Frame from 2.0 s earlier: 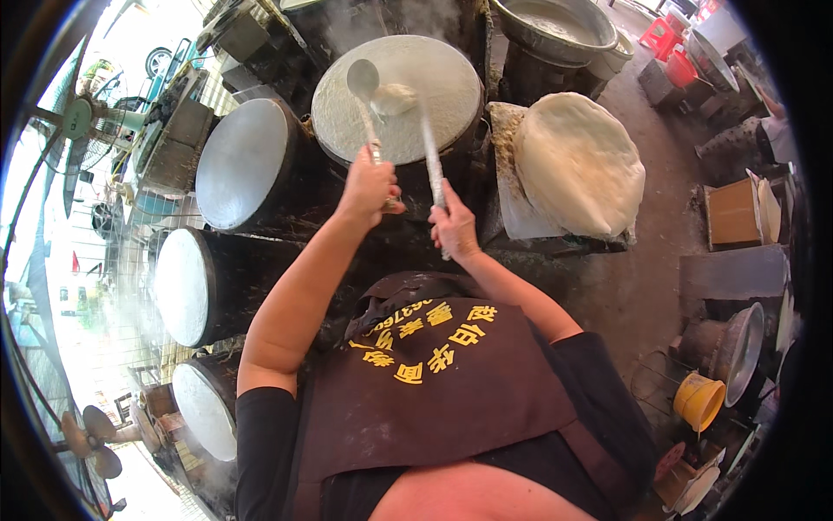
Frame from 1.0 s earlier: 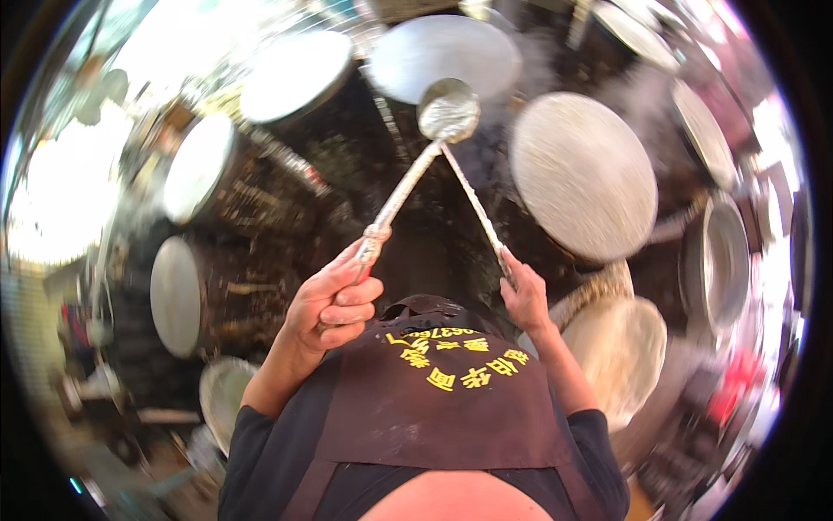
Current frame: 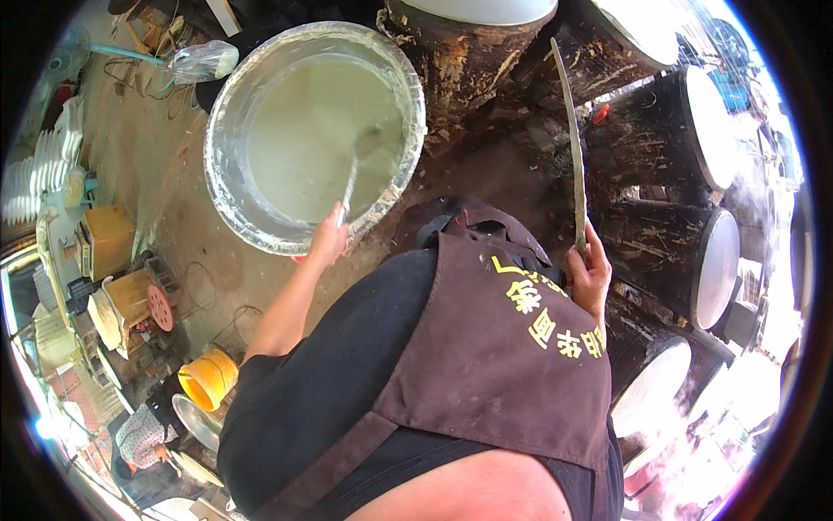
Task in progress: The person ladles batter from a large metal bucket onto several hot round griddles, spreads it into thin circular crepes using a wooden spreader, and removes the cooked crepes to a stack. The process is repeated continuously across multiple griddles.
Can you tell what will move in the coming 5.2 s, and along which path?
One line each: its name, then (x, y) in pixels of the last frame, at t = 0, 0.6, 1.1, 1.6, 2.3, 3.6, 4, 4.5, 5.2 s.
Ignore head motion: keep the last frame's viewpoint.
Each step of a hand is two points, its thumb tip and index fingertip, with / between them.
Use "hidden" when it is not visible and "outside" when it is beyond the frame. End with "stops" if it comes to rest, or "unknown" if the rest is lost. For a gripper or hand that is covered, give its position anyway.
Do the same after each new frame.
long-handled metal ladle: (354, 172) (387, 181) (267, 134) (378, 66) outside (251, 92) (257, 81) (262, 83) (275, 86)
long flat wooden spreader: (575, 150) (483, 185) (487, 149) (467, 83) outside outside outside outside outside
left hand: (343, 224)/(338, 198) (376, 224)/(383, 212) (317, 275)/(304, 233) (358, 149)/(364, 121) outside (268, 177)/(280, 151) (267, 168)/(281, 141) (305, 183)/(306, 151) (332, 189)/(335, 150)
right hand: (572, 254)/(584, 221) (536, 247)/(528, 216) (539, 209)/(518, 174) (533, 157)/(525, 123) (580, 63)/(577, 37) (511, 2)/outside (515, 1)/outside outside outside

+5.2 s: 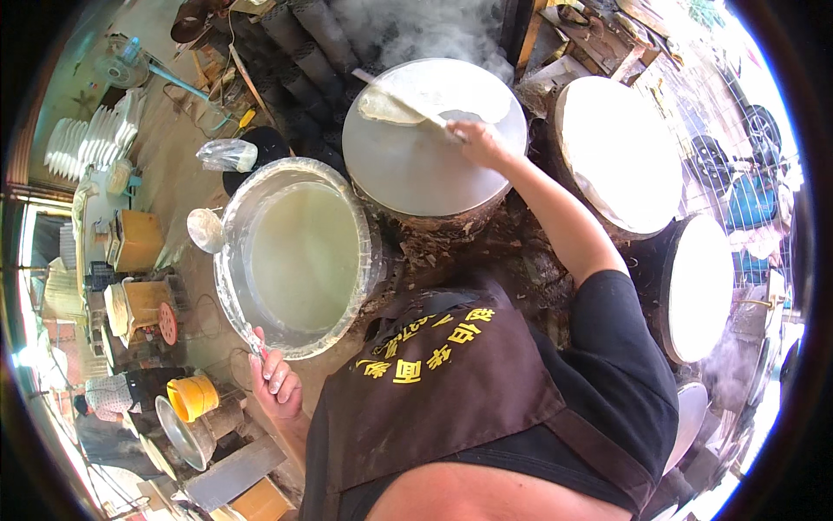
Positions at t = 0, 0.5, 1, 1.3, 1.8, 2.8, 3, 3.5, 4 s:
long-handled metal ladle: (226, 280) (237, 289) (253, 286) (258, 282) (272, 284) (228, 263) (249, 262) (266, 260) (273, 250)
long flat wooden spreader: (410, 104) (411, 141) (429, 122) (427, 154) (460, 129) (412, 200) (458, 219) (469, 204) (489, 157)
left hand: (251, 359)/(260, 331) (267, 357)/(273, 334) (276, 353)/(284, 332) (282, 350)/(291, 328) (292, 354)/(302, 332) (235, 331)/(244, 306) (247, 326)/(258, 302) (264, 327)/(276, 302) (267, 329)/(281, 302)
right hand: (465, 145)/(449, 127) (488, 154)/(466, 144) (500, 128)/(484, 120) (508, 139)/(494, 137) (518, 127)/(507, 125) (439, 272)/(441, 247) (474, 281)/(476, 251) (494, 262)/(491, 242) (513, 204)/(511, 184)

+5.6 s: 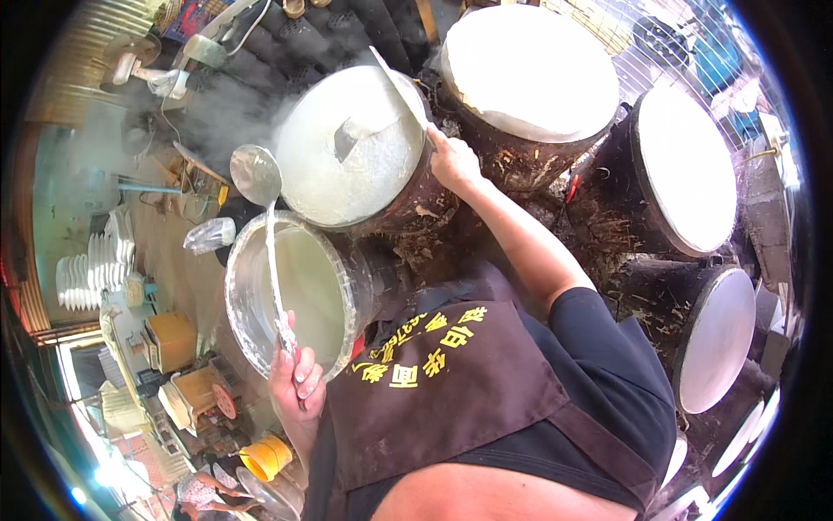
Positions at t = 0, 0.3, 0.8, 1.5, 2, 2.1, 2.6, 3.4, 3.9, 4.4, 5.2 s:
long-handled metal ladle: (271, 247) (272, 263) (293, 254) (335, 212) (240, 279) (246, 293) (288, 315) (301, 301) (277, 312) (277, 341) (294, 237)
long flat wooden spreader: (404, 95) (388, 127) (359, 125) (375, 219) (346, 253) (335, 224) (312, 357) (315, 342) (292, 350) (294, 370) (300, 362)
large round cooked crepe: (530, 73) (530, 73) (530, 73) (530, 73) (530, 73) (530, 73) (530, 73) (530, 73) (531, 70) (507, 22) (583, 203)
left hand: (279, 353)/(288, 318) (286, 362)/(290, 329) (296, 331)/(302, 304) (376, 242)/(374, 243) (252, 351)/(269, 317) (253, 354)/(272, 323) (298, 364)/(307, 345) (310, 355)/(318, 335) (282, 365)/(297, 341) (289, 391)/(301, 363) (277, 345)/(299, 305)
right hand: (427, 156)/(412, 138) (425, 161)/(408, 142) (420, 157)/(397, 143) (400, 269)/(395, 245) (408, 294)/(396, 267) (386, 305)/(369, 282) (483, 240)/(482, 244) (521, 215)/(521, 213) (532, 142)/(521, 111) (548, 13)/outside (634, 273)/(642, 253)

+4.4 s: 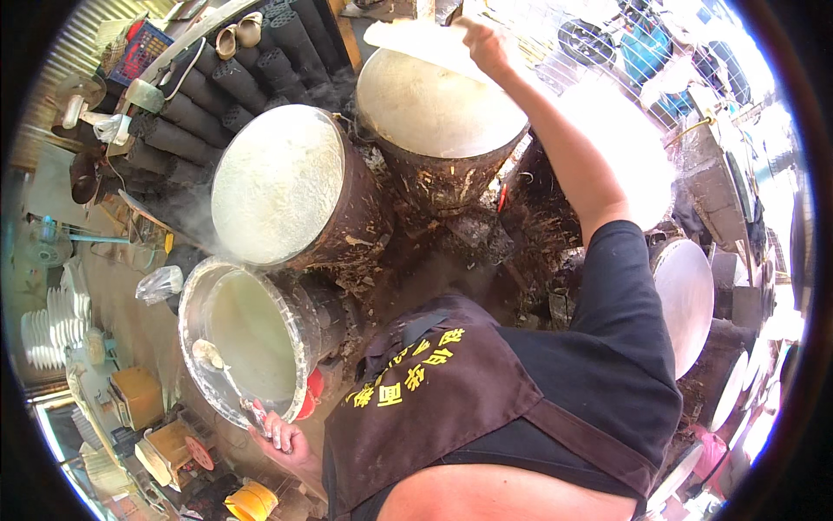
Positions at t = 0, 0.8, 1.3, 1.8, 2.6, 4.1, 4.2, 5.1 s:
long-handled metal ladle: (230, 380) (226, 277) (486, 406) (550, 497) (474, 495) (231, 466) (262, 458) (303, 429)
long flat wooden spreader: (251, 408) (250, 396) (363, 434) (415, 514) (366, 520) (319, 407) (321, 411) (331, 395)
large round cooked crepe: (423, 46) (496, 191) (554, 449) outside outside stops
left hand: (250, 429)/(257, 400) (226, 381)/(240, 342) (375, 419)/(412, 416) outside/(482, 497) outside/(411, 499) (257, 486)/(258, 479) (280, 478)/(281, 473) (310, 449)/(312, 449)
right hand: (459, 32)/(450, 17) (557, 268)/(560, 248) (568, 501)/(583, 497) outside outside (358, 452)/(349, 429) (359, 458)/(351, 435) (372, 457)/(366, 434)

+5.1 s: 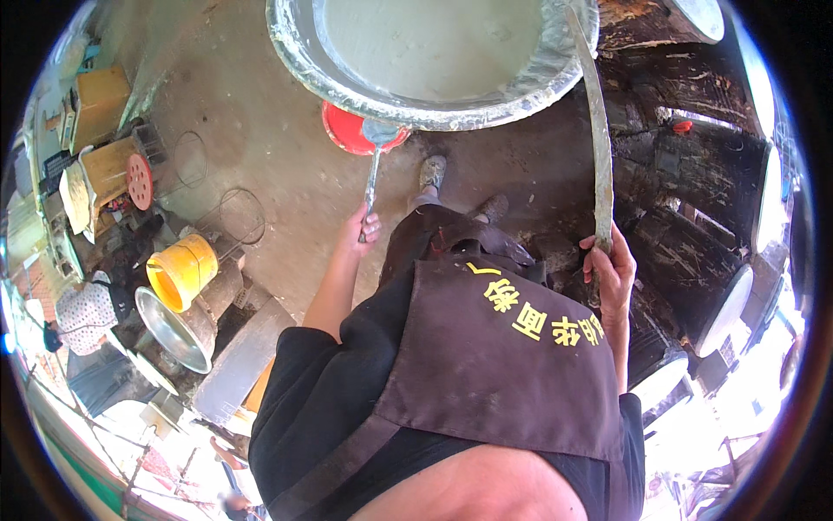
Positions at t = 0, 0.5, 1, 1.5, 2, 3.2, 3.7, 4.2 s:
long-handled metal ladle: (375, 167) (448, 165) (711, 122) hidden hidden outside (500, 62) (496, 22)
long flat wooden spreader: (600, 137) (650, 165) (709, 208) (718, 238) (707, 232) (721, 152) (675, 93) (653, 82)
left hand: (365, 202)/(369, 203) (403, 194)/(409, 187) (688, 122)/(688, 128) unknown
right hand: (596, 252)/(603, 216) (617, 273)/(630, 240) (676, 274)/(685, 254) (684, 286)/(693, 271) (671, 278)/(681, 267) (704, 218)/(709, 197) (685, 196)/(689, 167) (676, 190)/(679, 160)

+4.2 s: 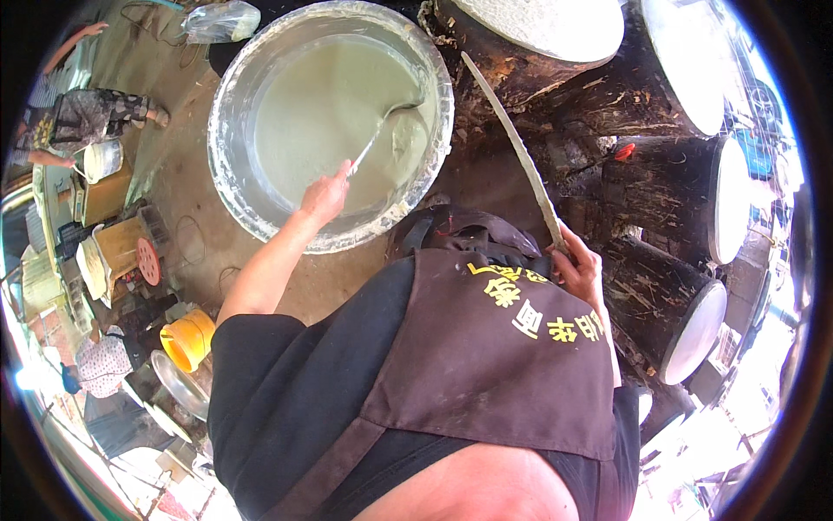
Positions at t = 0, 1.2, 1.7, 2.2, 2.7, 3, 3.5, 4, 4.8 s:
long-handled metal ladle: (374, 135) (336, 171) (646, 173) (711, 355) (693, 361) (753, 352) (755, 307) (773, 277) (774, 297)
long flat wooden spreader: (521, 150) (463, 158) (659, 213) (669, 374) (664, 378) (663, 374) (669, 375) (688, 360) (692, 354)
left hand: (346, 186)/(347, 163) (336, 259)/(341, 227) (572, 220)/(584, 194) (708, 339)/(704, 343) (687, 336)/(693, 345) (740, 329)/(748, 334) (757, 267)/(748, 275) (764, 243)/(756, 255) (760, 286)/(753, 285)
right hand: (557, 256)/(559, 224) (519, 235)/(501, 193) (608, 294)/(626, 274) (625, 394)/(640, 396) (633, 372)/(643, 378) (639, 359)/(645, 370) (658, 356)/(659, 365) (670, 345)/(674, 351) (670, 357)/(679, 354)

